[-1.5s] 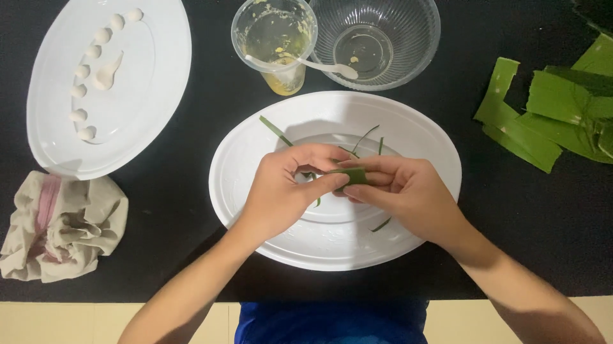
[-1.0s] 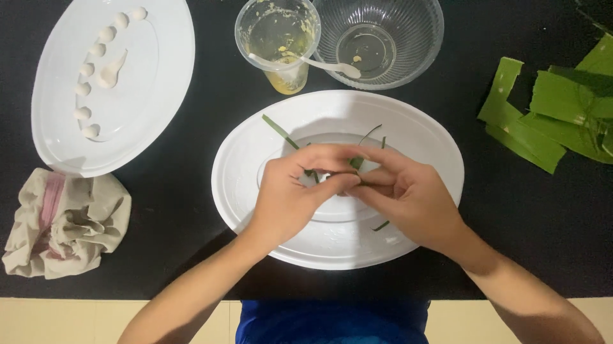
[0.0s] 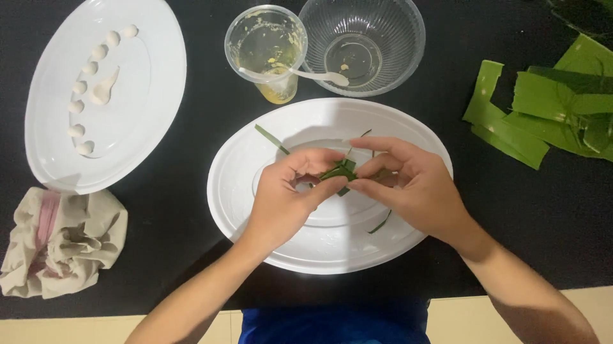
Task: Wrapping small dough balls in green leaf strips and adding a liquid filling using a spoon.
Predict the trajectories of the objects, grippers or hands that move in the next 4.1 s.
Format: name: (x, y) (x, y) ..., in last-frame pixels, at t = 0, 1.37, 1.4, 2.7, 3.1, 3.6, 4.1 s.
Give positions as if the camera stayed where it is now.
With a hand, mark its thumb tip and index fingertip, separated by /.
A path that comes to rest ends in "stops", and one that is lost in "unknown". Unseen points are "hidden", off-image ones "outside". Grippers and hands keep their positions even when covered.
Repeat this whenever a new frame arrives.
small green leaf-wrapped parcel: (339, 171) (337, 168) (337, 169) (333, 174) (332, 170) (328, 165) (326, 165)
left hand: (348, 181)/(343, 158) (330, 173)/(331, 153) (330, 173)/(331, 153) (336, 172)/(336, 155) (333, 167)/(332, 152) (326, 162)/(326, 149) (325, 162)/(321, 148)
right hand: (354, 190)/(351, 141) (554, 51)/(560, 54) (555, 48)/(561, 50) (350, 179)/(336, 151) (346, 187)/(337, 153) (339, 193)/(333, 147) (332, 198)/(330, 143)

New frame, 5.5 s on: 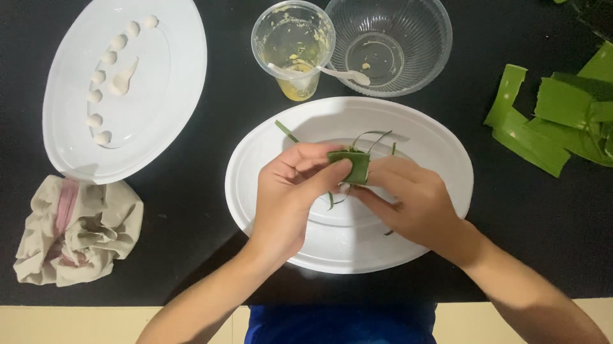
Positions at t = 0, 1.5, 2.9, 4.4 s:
thin leaf tying strip: (353, 150) (364, 182) (358, 160) (365, 160)
left hand: (343, 166)/(344, 151) (346, 168)/(344, 155) (352, 173)/(334, 123) (355, 171)/(357, 164)
right hand: (350, 196)/(353, 178) (359, 193)/(360, 184) (360, 187)/(368, 166) (375, 165)/(371, 161)

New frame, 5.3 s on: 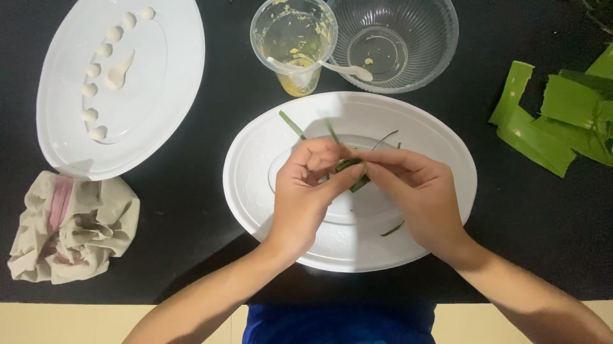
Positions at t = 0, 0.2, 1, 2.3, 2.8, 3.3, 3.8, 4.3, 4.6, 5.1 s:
small green leaf-wrapped parcel: (351, 166) (351, 165) (353, 166) (359, 173) (358, 170) (358, 175) (365, 171) (361, 172) (362, 172) (356, 176)
thin leaf tying strip: (358, 160) (359, 157) (362, 156) (363, 154) (368, 155) (364, 164) (371, 156) (369, 157) (369, 157) (362, 163)
left hand: (357, 173)/(343, 154) (358, 169)/(351, 155) (362, 163)/(359, 157) (361, 162)/(359, 153) (361, 164)/(364, 154) (361, 165)/(360, 161) (364, 166)/(364, 147) (365, 171)/(360, 154) (363, 171)/(361, 152) (364, 175)/(355, 159)
right hand: (370, 167)/(360, 154) (372, 164)/(372, 154) (365, 165)/(361, 149) (360, 188)/(368, 146) (369, 169)/(375, 148) (373, 172)/(372, 157) (374, 158)/(376, 148) (373, 164)/(373, 154) (372, 162)/(374, 153) (368, 167)/(369, 156)

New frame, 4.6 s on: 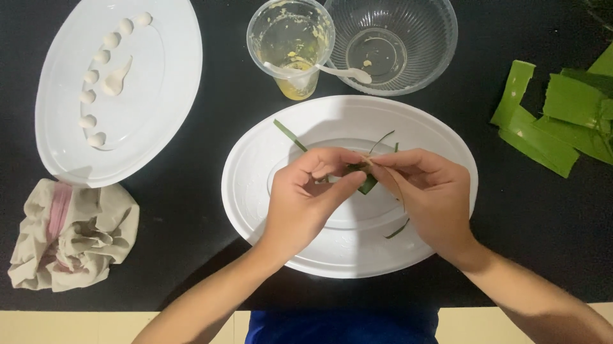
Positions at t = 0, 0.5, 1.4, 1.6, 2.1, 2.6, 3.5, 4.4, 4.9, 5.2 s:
thin leaf tying strip: (369, 161) (363, 167) (358, 170) (360, 168) (363, 162) (369, 155) (362, 162) stops
left hand: (363, 176)/(361, 156) (364, 179)/(355, 163) (357, 182)/(354, 156) (356, 180)/(358, 156) (353, 171)/(355, 147) (361, 179)/(364, 150) (364, 179)/(358, 160) (353, 170)/(359, 148) (351, 166)/(354, 151) (346, 164)/(355, 150)
right hand: (373, 166)/(374, 157) (369, 170)/(369, 160) (364, 172)/(363, 164) (367, 171)/(366, 163) (373, 164)/(372, 158) (379, 160)/(375, 152) (372, 166)/(370, 155) (371, 168)/(366, 155) (372, 168)/(369, 156) (377, 163)/(371, 151)

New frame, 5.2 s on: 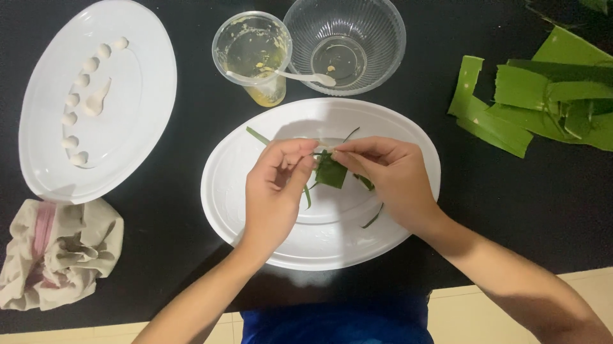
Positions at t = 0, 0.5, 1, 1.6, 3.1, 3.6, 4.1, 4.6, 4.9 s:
small green leaf-wrapped parcel: (330, 171) (332, 169) (331, 173) (328, 168) (324, 160) (328, 156) (324, 160) stops
left hand: (310, 157)/(317, 143) (315, 160)/(316, 133) (327, 167)/(321, 146) (321, 169)/(314, 146) (306, 152)/(302, 136) (301, 154)/(296, 138) (320, 160)/(319, 161) (310, 154)/(312, 155) (305, 150)/(309, 153)
right hand: (341, 155)/(336, 145) (341, 154)/(338, 144) (339, 158)/(334, 148) (337, 161)/(332, 149) (337, 157)/(335, 147) (342, 152)/(339, 143) (338, 158)/(335, 152) (335, 166)/(332, 154) (337, 163)/(334, 155)

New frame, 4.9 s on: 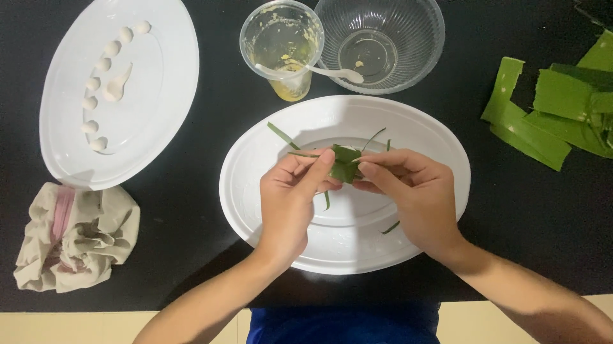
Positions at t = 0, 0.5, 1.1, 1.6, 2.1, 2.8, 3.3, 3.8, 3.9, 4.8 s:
left hand: (331, 152)/(333, 155) (322, 149)/(327, 153) (315, 146)/(320, 151) (315, 146)/(317, 147) (314, 142)/(316, 142) (317, 146)/(319, 142) (312, 143)/(315, 141) (336, 155)/(337, 152) (335, 155)/(336, 152) (329, 152)/(332, 163)
right hand: (362, 168)/(360, 158) (365, 164)/(362, 155) (368, 160)/(363, 157) (382, 147)/(365, 144) (355, 170)/(352, 178) (352, 170)/(347, 175) (352, 174)/(346, 183) (349, 174)/(340, 183) (351, 176)/(344, 186) (350, 183)/(348, 188)

